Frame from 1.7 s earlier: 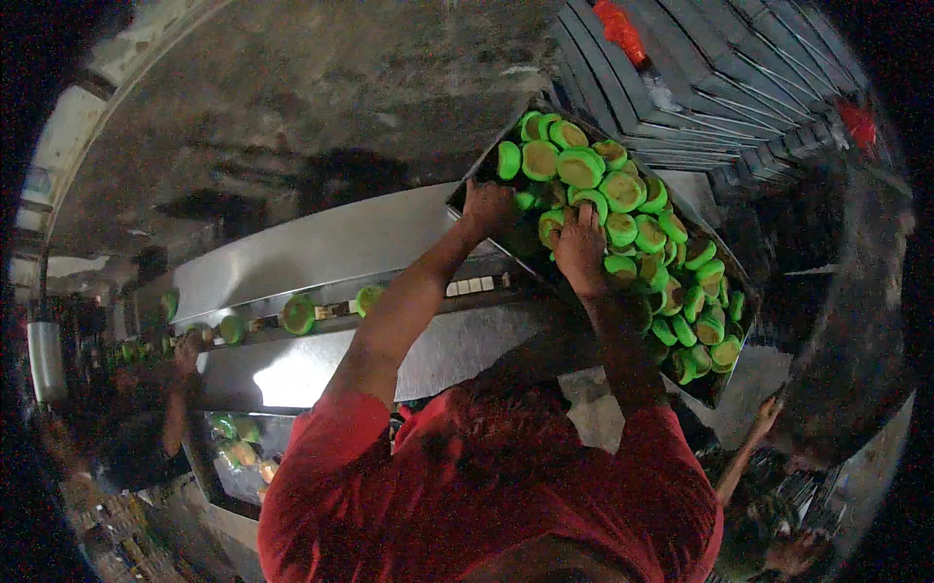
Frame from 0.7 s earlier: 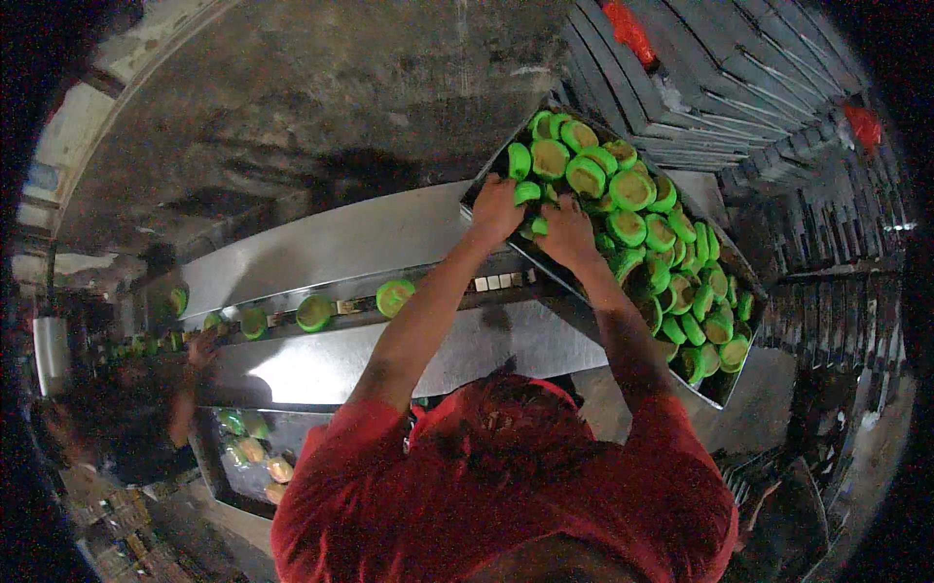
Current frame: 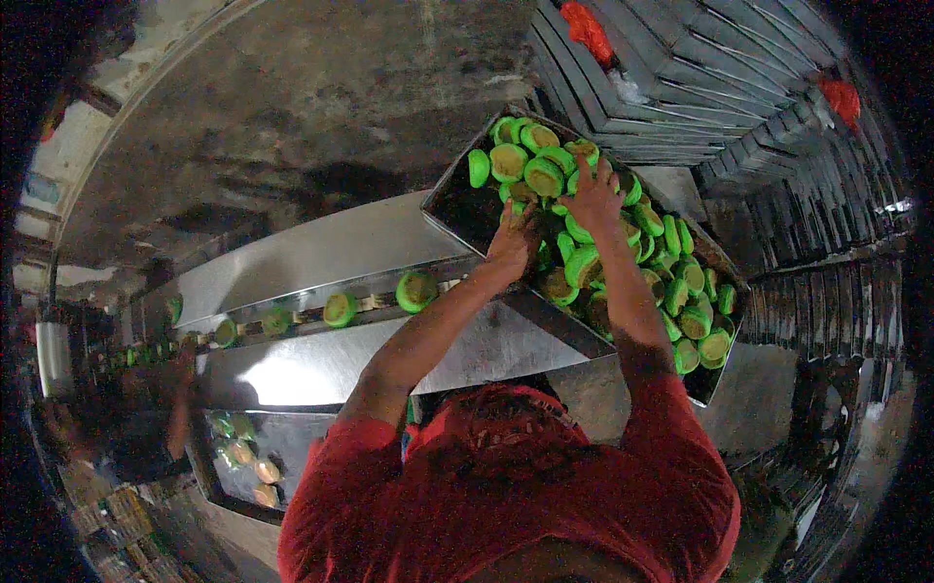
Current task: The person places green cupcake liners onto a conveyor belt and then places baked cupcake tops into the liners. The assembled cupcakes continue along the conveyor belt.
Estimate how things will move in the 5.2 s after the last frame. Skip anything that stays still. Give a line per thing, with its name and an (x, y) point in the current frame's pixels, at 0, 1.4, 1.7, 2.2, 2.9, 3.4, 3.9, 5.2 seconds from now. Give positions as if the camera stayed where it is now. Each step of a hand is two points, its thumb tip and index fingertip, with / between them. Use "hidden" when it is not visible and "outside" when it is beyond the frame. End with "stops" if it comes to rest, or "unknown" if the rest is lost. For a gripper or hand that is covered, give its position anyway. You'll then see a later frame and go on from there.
green round cake: (518, 200) (421, 282) (377, 298) (377, 298) (377, 298) hidden hidden hidden
green round cake: hidden hidden (444, 288) (414, 273) (239, 304) (239, 304) (239, 304) hidden
green round cake: hidden (513, 222) (515, 247) (482, 292) (385, 300) (385, 300) (385, 300) hidden
green round cake: hidden hidden hidden (525, 227) (476, 266) (382, 300) (382, 300) hidden
green round cake: hidden hidden hidden (571, 252) (562, 242) (471, 272) (391, 299) hidden
green round cake: hidden hidden hidden hidden hidden (517, 229) (465, 288) (290, 310)
left hand: (529, 243)/(546, 221) (470, 292)/(451, 252) (444, 270)/(444, 260) (422, 281)/(425, 262) (485, 276)/(476, 249) (465, 275)/(460, 256) (462, 280)/(456, 260) (447, 232)/(445, 214)
right hand: (571, 191)/(584, 158) (519, 232)/(524, 204) (518, 240)/(529, 218) (479, 305)/(479, 281) (560, 252)/(573, 234) (537, 233)/(549, 217) (486, 273)/(495, 256) (463, 283)/(467, 263)

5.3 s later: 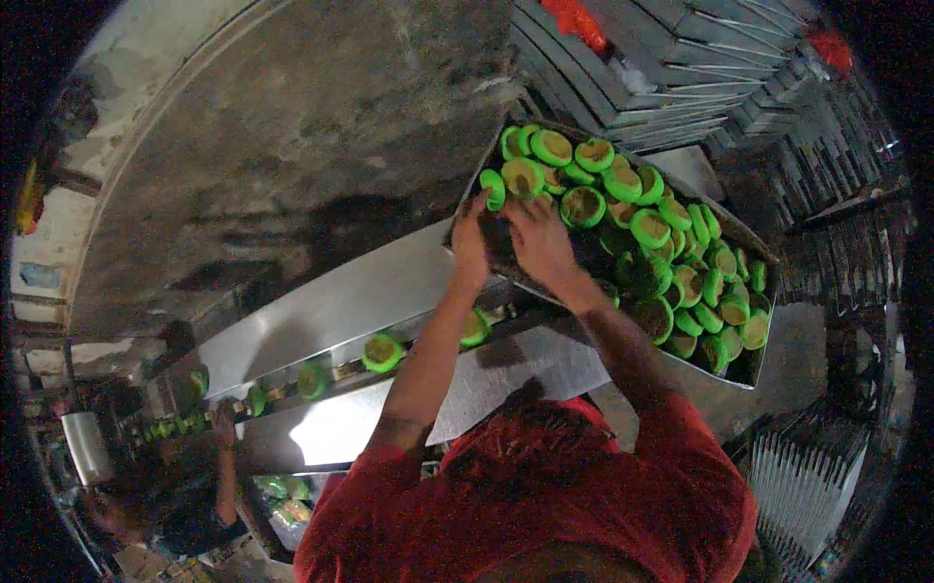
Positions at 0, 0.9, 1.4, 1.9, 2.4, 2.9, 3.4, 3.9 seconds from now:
green round cake: (492, 188) (406, 344) (406, 344) hidden hidden hidden hidden hidden
green round cake: (521, 178) (460, 314) (444, 331) (439, 347) (439, 347) hidden hidden hidden
green round cake: hidden hidden (624, 176) (510, 287) (453, 326) (373, 364) hidden hidden
green round cake: hidden hidden hidden hidden (656, 235) (540, 298) (502, 311) (451, 336)
green round cake: hidden hidden hidden (602, 236) (602, 236) (602, 236) (615, 230) (550, 311)
left hand: (493, 220)/(483, 194) (483, 329)/(446, 286) (470, 338)/(434, 298) (524, 303)/(496, 263) (464, 334)/(439, 304) (550, 311)/(528, 270) (515, 320)/(482, 289) (538, 331)/(529, 293)
right hand: (513, 230)/(504, 206) (462, 309)/(462, 281) (604, 185)/(615, 147) (502, 285)/(511, 244) (655, 237)/(669, 199) (533, 292)/(536, 261) (607, 249)/(615, 212) (572, 286)/(578, 265)

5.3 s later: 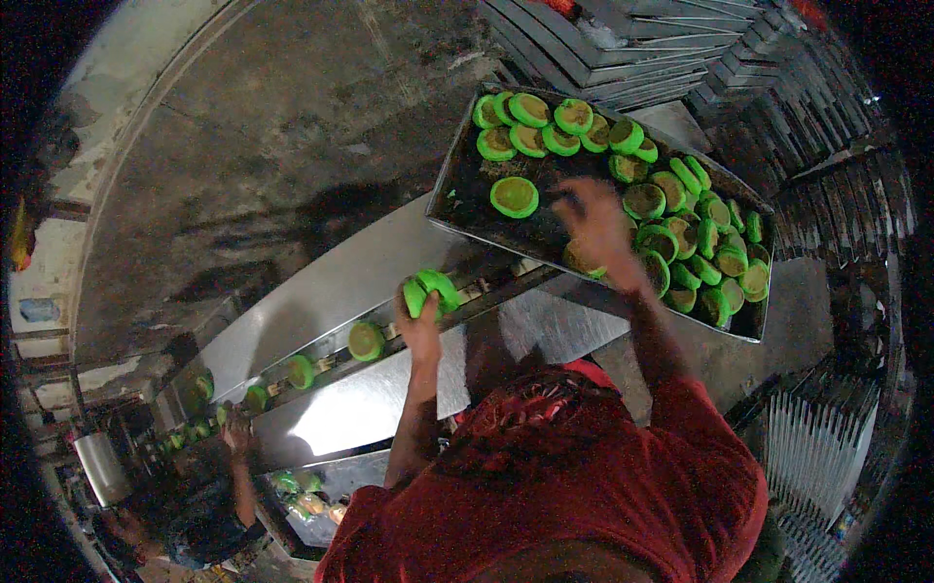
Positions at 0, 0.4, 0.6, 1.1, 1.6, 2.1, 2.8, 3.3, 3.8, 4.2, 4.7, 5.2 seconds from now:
green round cake: (430, 293) (436, 292) (361, 340) (361, 340) hidden hidden hidden hidden hidden hidden hidden hidden
green round cake: (644, 201) (635, 200) (604, 206) (486, 260) (454, 297) (454, 297) hidden hidden hidden hidden hidden hidden
green round cake: (514, 197) (514, 197) (514, 197) (514, 197) (514, 197) (518, 194) (431, 306) (358, 337) hidden hidden hidden hidden
green round cake: (587, 258) (587, 258) (587, 258) (587, 258) (586, 256) (612, 253) (500, 278) (425, 310) (425, 310) hidden hidden hidden
green round cake: hidden hidden hidden hidden hidden hidden (602, 260) (581, 257) hidden hidden hidden hidden
green round cake: hidden hidden hidden hidden hidden hidden (655, 245) (637, 228) (488, 278) (452, 308) hidden hidden
green round cake: (496, 143) (496, 143) (496, 143) (496, 143) (496, 143) (496, 143) (496, 143) (496, 143) (496, 143) (506, 160) (451, 307) (377, 344)
green round cake: hidden hidden hidden hidden hidden hidden hidden hidden hidden (720, 222) (536, 228) (441, 303)
left hand: (431, 292)/(412, 281) (456, 298)/(426, 272) (508, 276)/(490, 251) (426, 306)/(414, 294) (315, 351)/(297, 349) (528, 209)/(526, 170) (425, 266)/(407, 247) (579, 274)/(574, 239) (501, 191)/(496, 169) (541, 175)/(541, 151) (437, 312)/(428, 297) (549, 223)/(541, 207)
right hand: (559, 207)/(567, 187) (620, 217)/(637, 185) (597, 225)/(612, 190) (486, 265)/(490, 235) (586, 247)/(602, 224) (612, 265)/(632, 244) (505, 318)/(503, 308) (635, 238)/(642, 216) (505, 293)/(500, 274) (707, 216)/(721, 207) (529, 252)/(553, 212) (607, 217)/(627, 203)

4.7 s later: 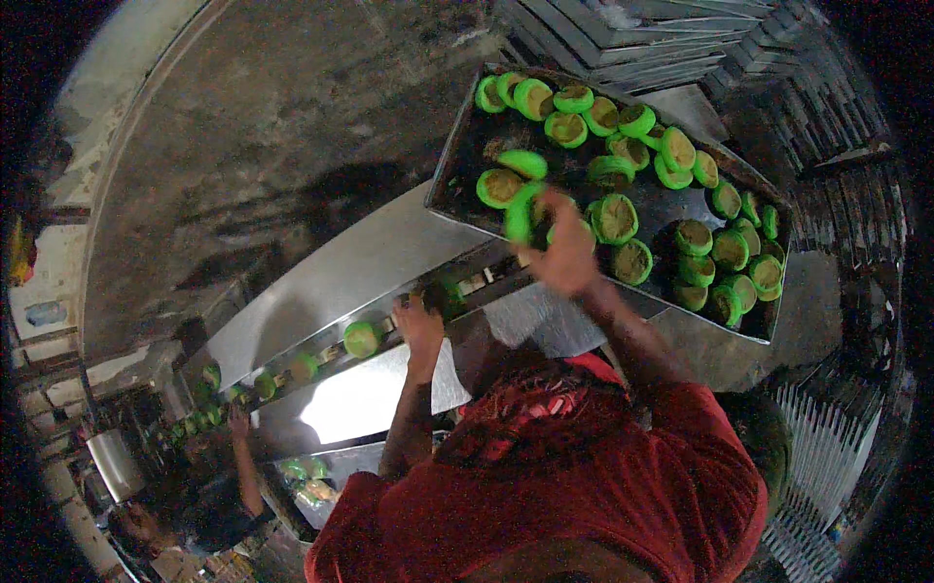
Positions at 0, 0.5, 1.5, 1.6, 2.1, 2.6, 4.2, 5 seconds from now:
green round cake: (442, 299) (365, 341) hidden hidden hidden hidden hidden hidden
green round cake: (528, 216) (431, 296) hidden hidden hidden hidden hidden hidden
green round cake: hidden (548, 208) (449, 281) (436, 281) (361, 330) (361, 330) hidden hidden
green round cake: (613, 219) (604, 213) (501, 285) (496, 266) (451, 288) (451, 288) hidden hidden
green round cake: (522, 163) (522, 163) (522, 163) (522, 163) (474, 153) (452, 289) hidden hidden
green round cake: hidden (565, 238) (565, 238) (565, 238) (564, 227) (498, 285) hidden hidden
green round cake: (499, 188) (499, 188) (499, 188) (499, 188) (499, 188) (499, 188) (447, 293) hidden
green round cake: hidden hidden hidden hidden hidden hidden (712, 241) (576, 229)
left hand: (428, 304)/(417, 289) (544, 207)/(536, 190) (463, 295)/(454, 278) (455, 274)/(451, 262) (477, 157)/(455, 144) (463, 283)/(455, 271) (457, 295)/(435, 267) (537, 260)/(528, 231)
right hand: (520, 244)/(546, 199) (608, 201)/(631, 185) (502, 286)/(490, 255) (498, 284)/(487, 255) (562, 225)/(576, 202) (504, 281)/(490, 258) (700, 248)/(717, 224) (586, 233)/(574, 223)

